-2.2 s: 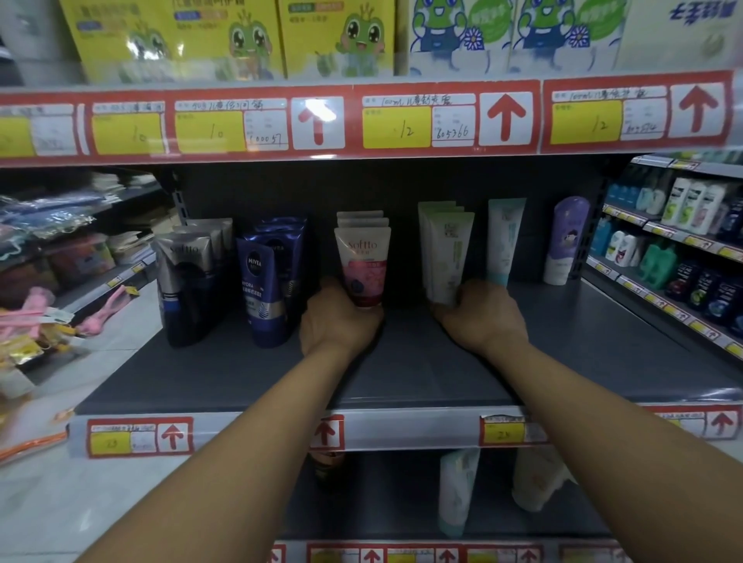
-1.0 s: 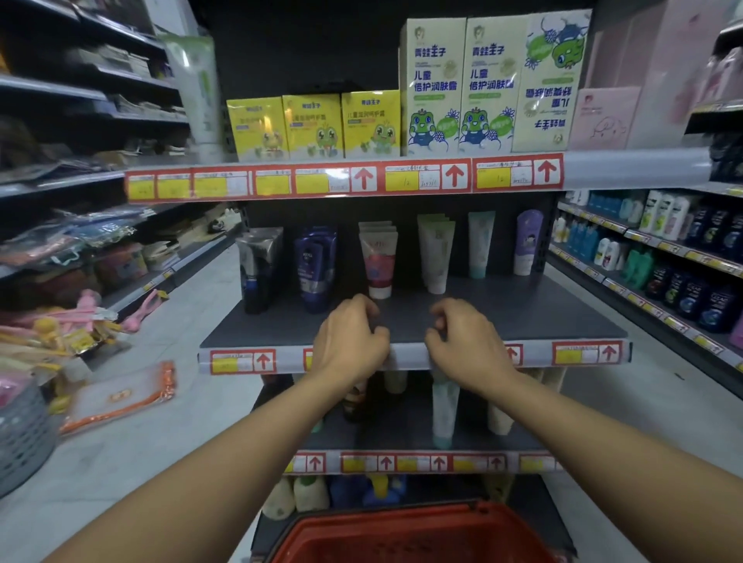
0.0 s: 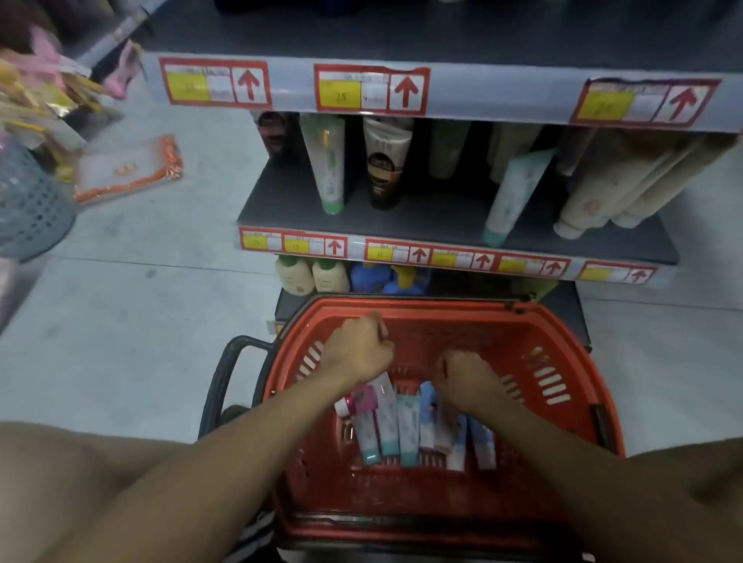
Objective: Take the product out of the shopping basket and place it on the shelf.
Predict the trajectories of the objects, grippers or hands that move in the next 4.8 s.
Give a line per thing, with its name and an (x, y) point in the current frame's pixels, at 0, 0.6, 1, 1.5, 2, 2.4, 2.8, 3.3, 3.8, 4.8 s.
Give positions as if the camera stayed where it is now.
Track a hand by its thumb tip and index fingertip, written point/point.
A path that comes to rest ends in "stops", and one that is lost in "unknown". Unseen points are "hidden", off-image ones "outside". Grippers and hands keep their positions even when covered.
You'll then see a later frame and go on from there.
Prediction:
pink and white Softto tube with green badge: (365, 397) (365, 397) (381, 392) (384, 383) (390, 340) (414, 240) (493, 31) outside outside outside
light green and white tube: (445, 420) (447, 400) (443, 401) (433, 387) (445, 335) (522, 227) outside outside outside outside
left hand: (385, 344)/(386, 341) (369, 393)/(359, 381) (374, 413)/(363, 383) (386, 410)/(363, 389) (399, 372)/(373, 347) (436, 277)/(396, 245) (525, 113)/(447, 61) outside outside outside
right hand: (438, 372)/(441, 380) (430, 421)/(446, 412) (432, 428)/(461, 402) (427, 425)/(451, 402) (425, 369)/(458, 350) (469, 273)/(524, 242) (555, 109)/(655, 56) outside (563, 8)/outside outside

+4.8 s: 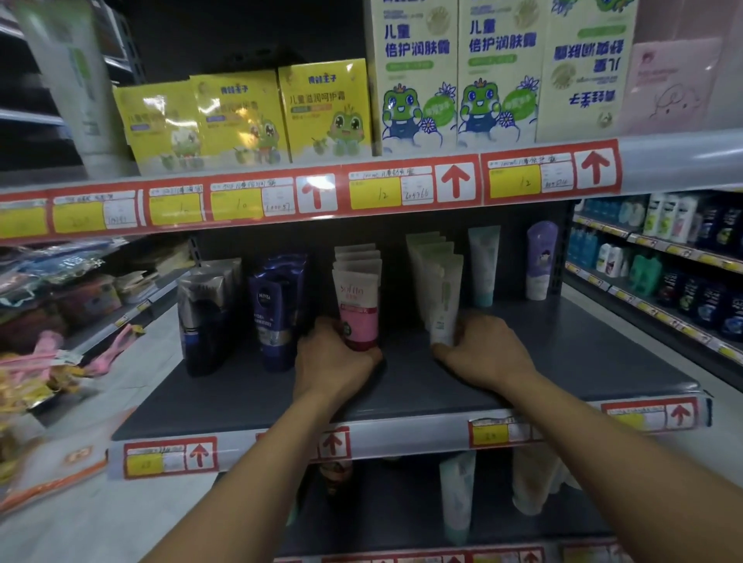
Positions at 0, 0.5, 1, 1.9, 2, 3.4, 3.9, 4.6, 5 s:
left hand: (381, 343)/(351, 331) (379, 343)/(346, 326) (376, 343)/(346, 324) (357, 400)/(348, 367) (364, 413)/(355, 379) outside outside outside outside
right hand: (431, 345)/(450, 334) (431, 341)/(451, 338) (433, 339)/(448, 328) (466, 381)/(469, 369) (467, 399)/(470, 386) outside unknown

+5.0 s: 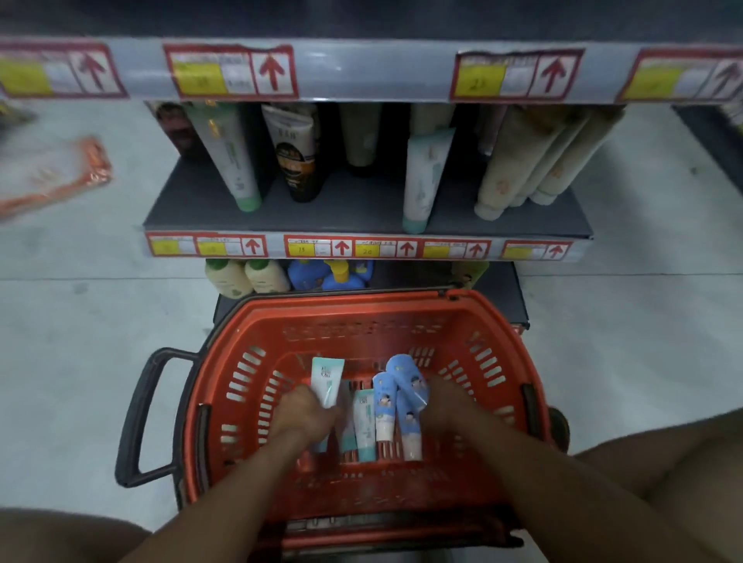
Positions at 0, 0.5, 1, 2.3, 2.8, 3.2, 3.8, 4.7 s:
white tube with teal cap: (325, 389) (351, 315) (531, 69) outside outside outside outside outside
blue cartoon tube with white cap: (407, 382) (440, 302) (639, 67) outside outside outside outside outside
left hand: (348, 398)/(321, 403) (374, 357)/(337, 316) (553, 157)/(505, 71) outside outside outside outside outside
right hand: (414, 413)/(423, 393) (433, 355)/(453, 329) (580, 163)/(644, 104) outside outside outside outside outside

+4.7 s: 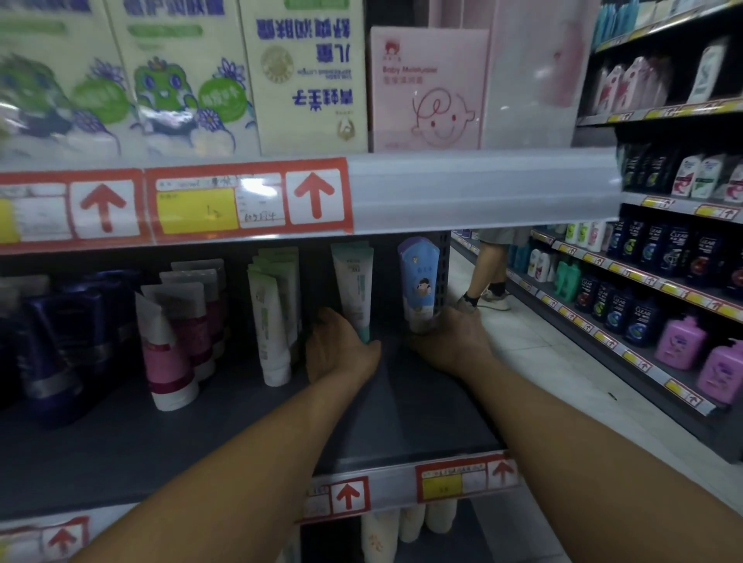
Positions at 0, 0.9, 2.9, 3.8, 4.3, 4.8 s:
white tube with teal cap: hidden hidden outside outside outside (314, 435)
blue cartoon tube with white cap: hidden hidden outside outside outside (457, 390)
left hand: (378, 342)/(331, 318) (204, 546)/(201, 521) outside outside outside (357, 532)/(285, 481)
right hand: (408, 333)/(432, 320) (269, 521)/(276, 501) outside outside outside (431, 473)/(485, 411)

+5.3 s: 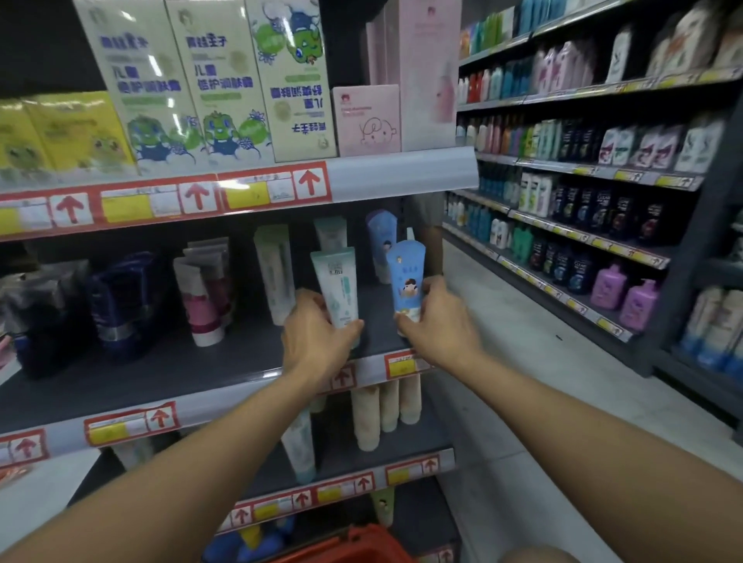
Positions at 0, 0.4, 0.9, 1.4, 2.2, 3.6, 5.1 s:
white tube with teal cap: (338, 289) (340, 292) (339, 269) (339, 261) stops
blue cartoon tube with white cap: (406, 281) (405, 284) (397, 261) (390, 251) stops
left hand: (361, 320)/(326, 304) (361, 329)/(333, 319) (357, 302)/(328, 298) (356, 292)/(329, 292) (352, 288)/(327, 284) (354, 306)/(320, 290) outside
right hand: (396, 314)/(421, 288) (393, 325)/(417, 312) (389, 296)/(407, 291) (383, 285)/(402, 279) (386, 279)/(400, 283) (376, 297)/(395, 287) (247, 562)/(254, 559)

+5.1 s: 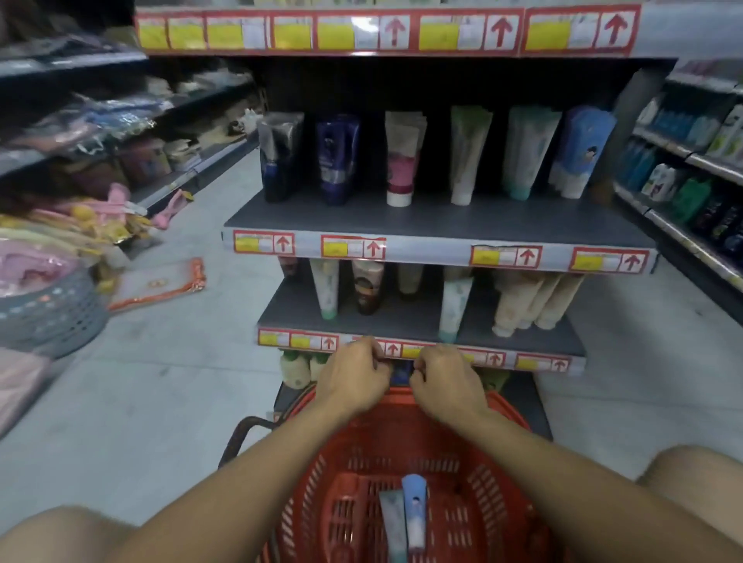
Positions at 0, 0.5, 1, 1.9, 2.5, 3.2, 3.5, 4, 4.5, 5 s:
white tube with teal cap: (394, 525) (394, 525) (393, 517) (387, 483) (416, 400) (554, 224) (582, 167) (565, 172) (551, 165) (543, 161)
blue cartoon tube with white cap: (414, 510) (414, 510) (415, 509) (421, 480) (453, 400) (600, 231) (642, 183) (625, 180) (608, 169) (592, 162)
left hand: (383, 361)/(383, 358) (380, 454)/(382, 451) (401, 519)/(382, 509) (403, 510)/(369, 492) (431, 439)/(406, 414) (561, 278)/(534, 237) (582, 218)/(554, 179) (572, 216)/(540, 182) (552, 210)/(524, 187) (544, 199)/(520, 183)
right hand: (419, 371)/(421, 372) (421, 473)/(433, 473) (420, 506)/(433, 496) (419, 496)/(420, 499) (446, 427)/(457, 415) (572, 269)/(604, 252) (612, 216)/(642, 201) (595, 219)/(619, 206) (580, 209)/(605, 209) (568, 200)/(591, 199)

